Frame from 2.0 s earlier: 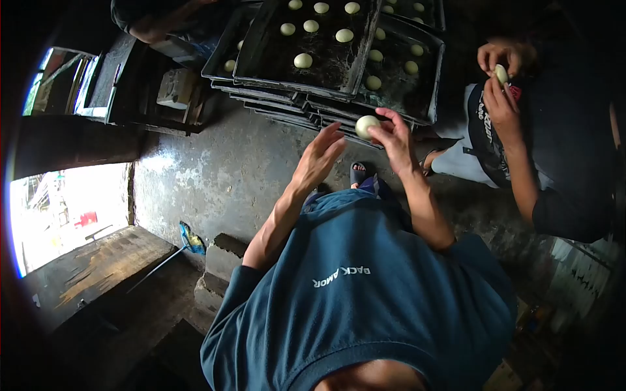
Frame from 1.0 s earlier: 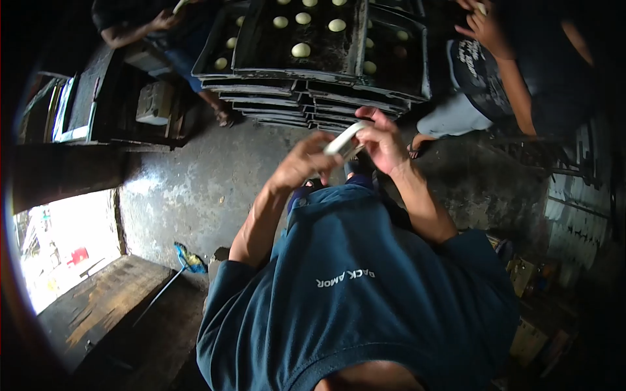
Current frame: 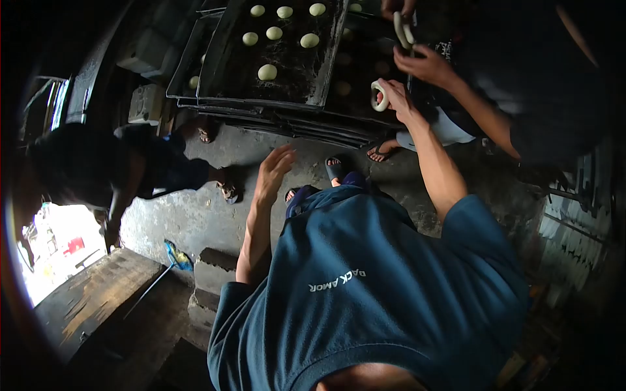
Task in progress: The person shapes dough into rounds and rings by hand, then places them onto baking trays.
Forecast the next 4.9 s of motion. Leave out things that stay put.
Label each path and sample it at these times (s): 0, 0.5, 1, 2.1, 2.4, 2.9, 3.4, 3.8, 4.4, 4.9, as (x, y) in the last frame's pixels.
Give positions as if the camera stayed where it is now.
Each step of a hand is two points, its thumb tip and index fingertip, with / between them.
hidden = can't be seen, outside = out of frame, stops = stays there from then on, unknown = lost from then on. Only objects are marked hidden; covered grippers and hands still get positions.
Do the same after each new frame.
pale dough piece: (382, 67) (382, 67) (352, 111) (320, 162) (376, 74) (379, 68) stops
pale dough piece: (386, 49) (386, 49) (386, 49) (386, 49) (386, 49) (386, 49) (352, 85) (320, 143) (294, 171) (371, 84)
left hand: (292, 157)/(293, 147) (278, 198)/(277, 195) (315, 141)/(311, 127) (290, 165)/(291, 164) (311, 150)/(313, 140) (274, 219)/(273, 216) (313, 133)/(307, 119) (323, 155)/(314, 127) (284, 178)/(290, 174) (305, 127)/(302, 110)
right hand: (379, 80)/(377, 88) (393, 71)/(394, 76) (355, 109)/(360, 95) (350, 153)/(348, 155) (372, 71)/(379, 79) (394, 53)/(395, 58) (357, 82)/(358, 72) (322, 139)/(323, 118) (304, 166)/(305, 168) (365, 74)/(372, 79)

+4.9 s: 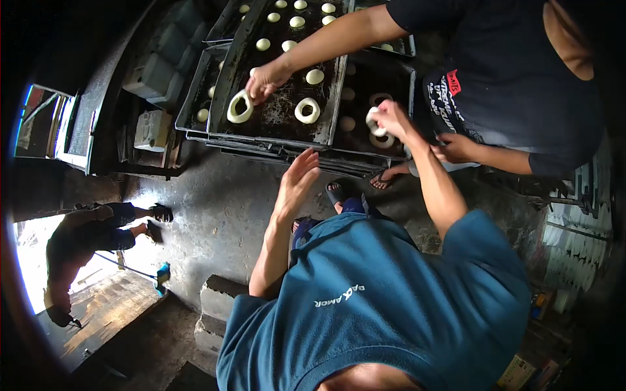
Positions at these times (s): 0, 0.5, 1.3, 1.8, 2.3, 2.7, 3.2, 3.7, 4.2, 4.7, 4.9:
pale dough piece: (379, 99) (379, 99) (383, 140) (382, 109) stops
pale dough piece: (376, 121) (381, 80) (381, 80) (381, 80) (374, 76) (382, 133) (387, 68) (385, 83) stops
pale dough piece: (347, 123) (347, 123) (347, 123) (347, 123) (347, 123) (347, 123) (347, 123) (347, 123) (348, 162) (332, 208) (316, 222)
left hand: (317, 170)/(313, 152) (273, 222)/(274, 219) (372, 133)/(376, 128) (288, 194)/(286, 189) (320, 168)/(313, 158) (367, 121)/(367, 122) (284, 189)/(281, 183) (302, 197)/(298, 191) (349, 163)/(340, 146) (328, 229)/(327, 210) (307, 230)/(311, 227)
right hand: (370, 112)/(376, 116) (392, 84)/(394, 84) (403, 133)/(402, 138) (389, 98)/(393, 104) (375, 77)/(377, 74) (399, 133)/(399, 136) (432, 51)/(419, 45) (353, 118)/(353, 119) (358, 168)/(352, 157) (337, 203)/(336, 192) (330, 225)/(328, 213)

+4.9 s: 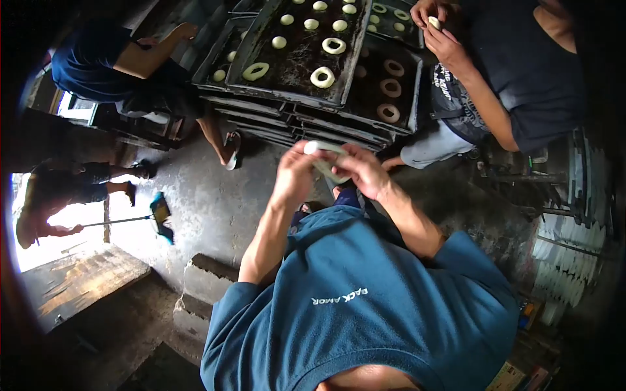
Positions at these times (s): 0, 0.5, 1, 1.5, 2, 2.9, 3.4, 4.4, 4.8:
pale dough piece: (328, 158) (375, 122) (355, 100) stops
pale dough piece: (360, 71) (360, 71) (360, 71) (360, 71) (360, 71) (347, 136) (333, 152) (362, 76) (362, 76)
left hand: (322, 155)/(326, 154) (348, 137)/(346, 127) (278, 198)/(277, 198) (294, 182)/(291, 180) (296, 184)/(293, 182) (360, 151)/(345, 122) (331, 146)/(332, 141) (286, 191)/(284, 191) (318, 140)/(314, 136)
right hand: (343, 159)/(341, 150) (379, 115)/(381, 118) (371, 103)/(373, 100) (359, 96)/(354, 93) (368, 72)/(367, 74) (353, 130)/(356, 112) (350, 155)/(348, 154) (372, 64)/(374, 67) (368, 60)/(371, 58)

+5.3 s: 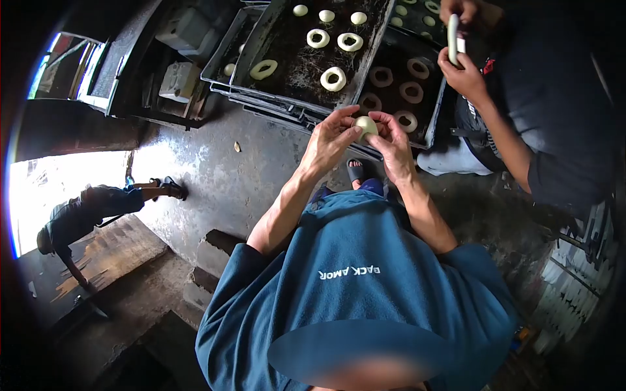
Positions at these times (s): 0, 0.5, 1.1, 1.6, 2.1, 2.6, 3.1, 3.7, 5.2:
pale dough piece: (365, 128) (319, 157) (341, 151) (394, 63) (393, 54) stops
pale dough piece: (327, 16) (327, 16) (327, 16) (327, 16) (327, 16) (320, 18) (337, 101) (357, 166) (327, 13)
left hand: (359, 129)/(357, 110) (306, 179)/(298, 145) (327, 162)/(332, 157) (317, 118)/(316, 108) (284, 196)/(284, 194) (297, 142)/(294, 138) (330, 106)/(319, 85) (353, 185)/(354, 172) (289, 214)/(289, 213)
right hand: (369, 136)/(372, 116) (321, 170)/(328, 157) (347, 163)/(347, 162) (389, 61)/(395, 66) (402, 35)/(405, 36) (320, 17)/(325, 14) (339, 108)/(337, 93) (362, 152)/(363, 140) outside/(328, 5)

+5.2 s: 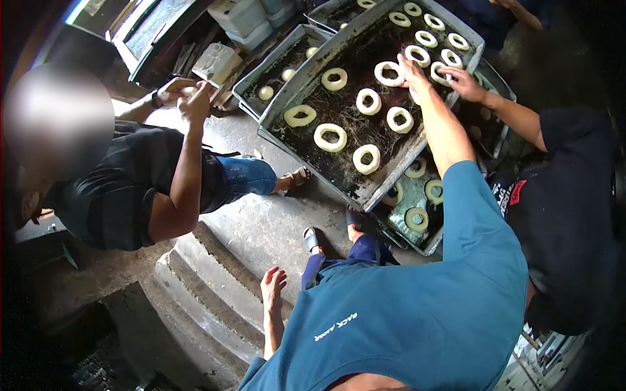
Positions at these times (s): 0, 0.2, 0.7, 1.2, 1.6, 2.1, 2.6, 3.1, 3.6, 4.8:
pale dough piece: (477, 133) (477, 133) (477, 133) (472, 130) (415, 199) (355, 283) (347, 318) (378, 274) (485, 118) (479, 135)
pale dough piece: hidden hidden hidden hidden hidden hidden hidden (399, 107) (399, 107) (356, 180)
left hand: (277, 270)/(278, 266) (290, 255)/(291, 252) (298, 235)/(299, 225) (298, 273)/(297, 268) (363, 239)/(364, 227) (349, 289)/(350, 265) (346, 317)/(351, 313) (355, 272)/(361, 261) (296, 266)/(294, 261) (333, 218)/(328, 202)
right hand: (397, 53)/(395, 64) (403, 75)/(403, 78) (463, 147)/(466, 143) (477, 128)/(478, 127) (425, 194)/(423, 186) (357, 287)/(361, 267) (364, 319)/(362, 312) (395, 271)/(395, 271) (491, 106)/(483, 116) (358, 179)/(361, 161)

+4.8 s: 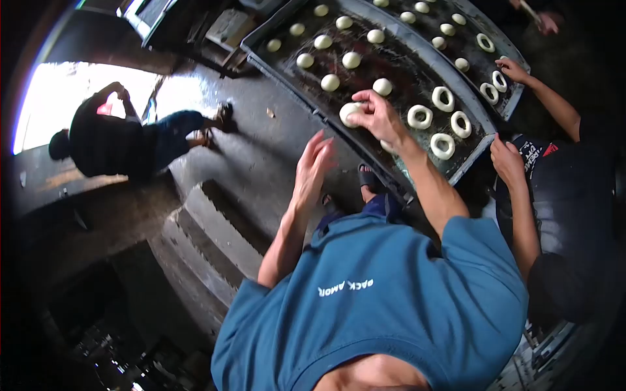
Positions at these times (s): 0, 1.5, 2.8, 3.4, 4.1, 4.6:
pale dough piece: (351, 114) (390, 95) (410, 68) stops
pale dough piece: (382, 87) (382, 87) (335, 154) (322, 186) (382, 109) (389, 88)
left hand: (325, 150)/(323, 137) (317, 169)/(321, 155) (322, 168)/(318, 142) (295, 227)/(303, 218) (321, 170)/(325, 154) (290, 219)/(291, 216)
right hand: (353, 113)/(358, 98) (387, 92)/(394, 100) (326, 172)/(330, 154) (312, 205)/(315, 197) (367, 114)/(376, 117) (399, 73)/(402, 77)

